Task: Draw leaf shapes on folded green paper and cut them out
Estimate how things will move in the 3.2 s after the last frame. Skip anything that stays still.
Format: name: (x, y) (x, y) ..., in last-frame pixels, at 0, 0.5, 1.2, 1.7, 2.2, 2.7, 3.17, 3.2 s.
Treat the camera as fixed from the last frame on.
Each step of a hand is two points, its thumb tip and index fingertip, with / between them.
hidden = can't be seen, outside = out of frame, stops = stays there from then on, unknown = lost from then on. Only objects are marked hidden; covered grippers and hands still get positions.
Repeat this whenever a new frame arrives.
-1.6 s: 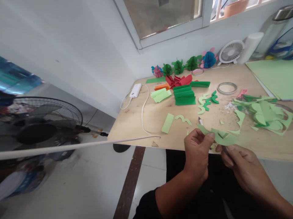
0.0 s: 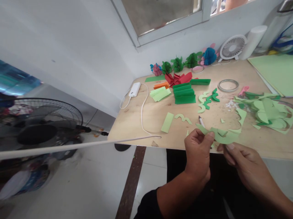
left hand: (218, 129)/(213, 134) (219, 131)/(214, 136) (222, 134)/(217, 140) (223, 134)/(219, 139) (225, 135)/(219, 141) stops

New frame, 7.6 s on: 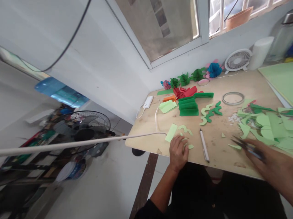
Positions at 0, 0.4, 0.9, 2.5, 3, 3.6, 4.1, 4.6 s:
small scissors: (248, 148) (216, 132) (252, 124) (273, 116) hidden hidden hidden hidden
white marker pen: (204, 145) (204, 145) (204, 145) (204, 145) (204, 145) (204, 145) (202, 148) (228, 141)
folded light green paper rectangle: (171, 133) (172, 129) (172, 131) (201, 145) (201, 142) (189, 136) (190, 137) (195, 143)
left hand: (186, 146)/(189, 142) (176, 140)/(177, 134) (172, 136)/(169, 132) (195, 151)/(201, 151) (197, 151)/(205, 147) (187, 143)/(190, 142) (188, 144)/(191, 143) (207, 158)/(201, 150)
right hand: (247, 151)/(244, 142) (215, 132)/(211, 134) (244, 130)/(241, 131) (267, 114)/(278, 112) unknown

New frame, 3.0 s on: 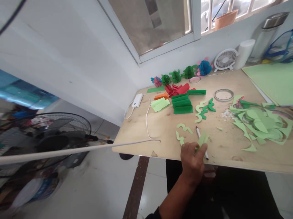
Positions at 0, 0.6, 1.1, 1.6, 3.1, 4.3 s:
white marker pen: (201, 140) (201, 140) (199, 145) (228, 137) (207, 159) (213, 155)
folded light green paper rectangle: (203, 141) (187, 134) (190, 135) (196, 141) stops
wavy light green paper cutout: (180, 139) (180, 139) (180, 139) (180, 139) (176, 136) (193, 139)
left hand: (197, 150)/(205, 145) (184, 142)/(187, 141) (186, 142)/(188, 141) (206, 156)/(198, 147) (169, 136)/(173, 130) (189, 142)/(190, 144)

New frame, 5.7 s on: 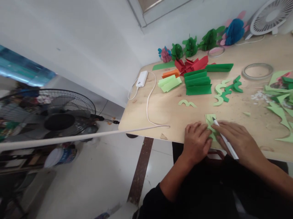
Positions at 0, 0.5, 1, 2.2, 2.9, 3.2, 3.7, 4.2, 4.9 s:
left hand: (211, 139)/(213, 134) (206, 137)/(210, 131) (210, 139)/(209, 126) (211, 140)/(209, 127) (211, 141)/(210, 127) (210, 140)/(210, 128) (211, 140)/(211, 129) (211, 140)/(211, 130) (209, 135)/(210, 126)
right hand: (218, 136)/(211, 127) (218, 135)/(210, 126) (217, 135)/(210, 124) (216, 134)/(211, 125) (215, 133)/(210, 123) stops

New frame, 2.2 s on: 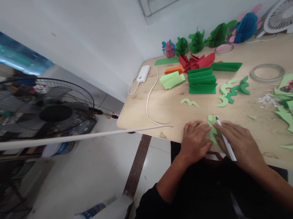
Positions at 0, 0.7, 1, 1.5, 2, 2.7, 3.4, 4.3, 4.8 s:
left hand: (213, 142)/(211, 129) (212, 144)/(212, 129) (212, 142)/(212, 130) (212, 142)/(212, 131) (212, 142)/(213, 132) (211, 137)/(212, 128) (209, 136)/(211, 128) (214, 141)/(211, 128) (207, 137)/(211, 128)

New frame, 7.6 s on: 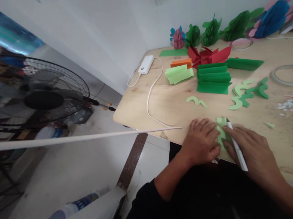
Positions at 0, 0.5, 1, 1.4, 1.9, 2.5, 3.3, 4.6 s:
white marker pen: (237, 145) (234, 142) (235, 140) (234, 139) (234, 140) stops
right hand: (226, 142)/(222, 126) (225, 139)/(222, 127) (225, 138)/(222, 126) (224, 137)/(221, 126) (224, 136)/(221, 125) (224, 137)/(220, 127) (226, 139)/(221, 126) (224, 138)/(221, 128)

